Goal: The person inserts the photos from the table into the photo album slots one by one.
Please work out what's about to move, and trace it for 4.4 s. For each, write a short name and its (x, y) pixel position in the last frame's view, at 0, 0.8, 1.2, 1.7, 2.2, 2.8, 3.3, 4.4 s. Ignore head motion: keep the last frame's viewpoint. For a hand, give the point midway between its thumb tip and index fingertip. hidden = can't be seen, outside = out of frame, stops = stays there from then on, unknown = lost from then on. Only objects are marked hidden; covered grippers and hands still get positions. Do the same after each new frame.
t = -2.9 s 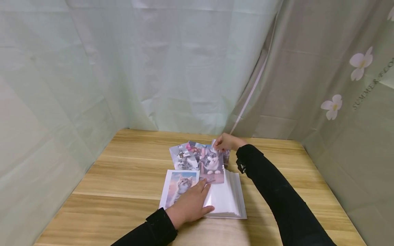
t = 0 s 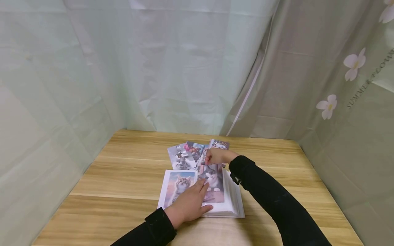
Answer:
right hand: (202, 164) (200, 168) (199, 168) (200, 169) (201, 169) (205, 162) (213, 155) (223, 155)

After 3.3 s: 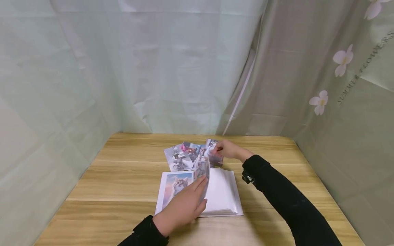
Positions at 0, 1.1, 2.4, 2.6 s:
left hand: (200, 190) (163, 191) (163, 206) (164, 207)
right hand: (209, 155) (219, 154) (220, 151) (220, 147)

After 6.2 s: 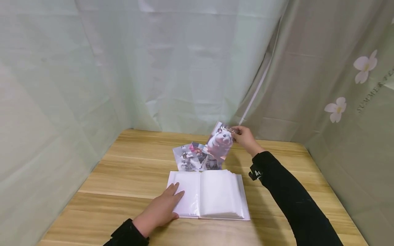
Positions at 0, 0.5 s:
crowned white hamster photo: (220, 142) (206, 145)
right hand: (225, 132) (211, 132)

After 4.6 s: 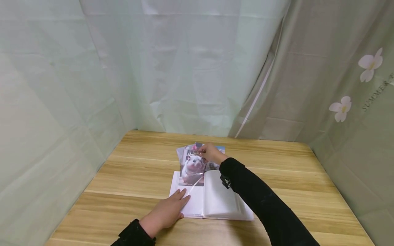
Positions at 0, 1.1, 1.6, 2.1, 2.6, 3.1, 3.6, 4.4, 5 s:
crowned white hamster photo: (193, 167) (192, 176) (192, 179) (191, 180) (191, 181) (192, 182) (191, 186) (191, 192) (191, 194)
right hand: (192, 155) (191, 164) (191, 167) (191, 168) (190, 162) (186, 164) (187, 167) (186, 171) (186, 173)

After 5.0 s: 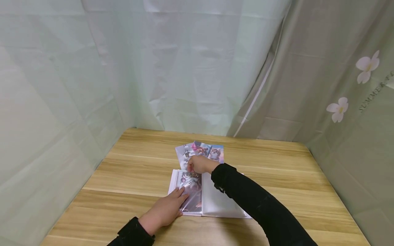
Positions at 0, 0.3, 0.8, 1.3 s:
right hand: (185, 171) (185, 171) (187, 167) (195, 154)

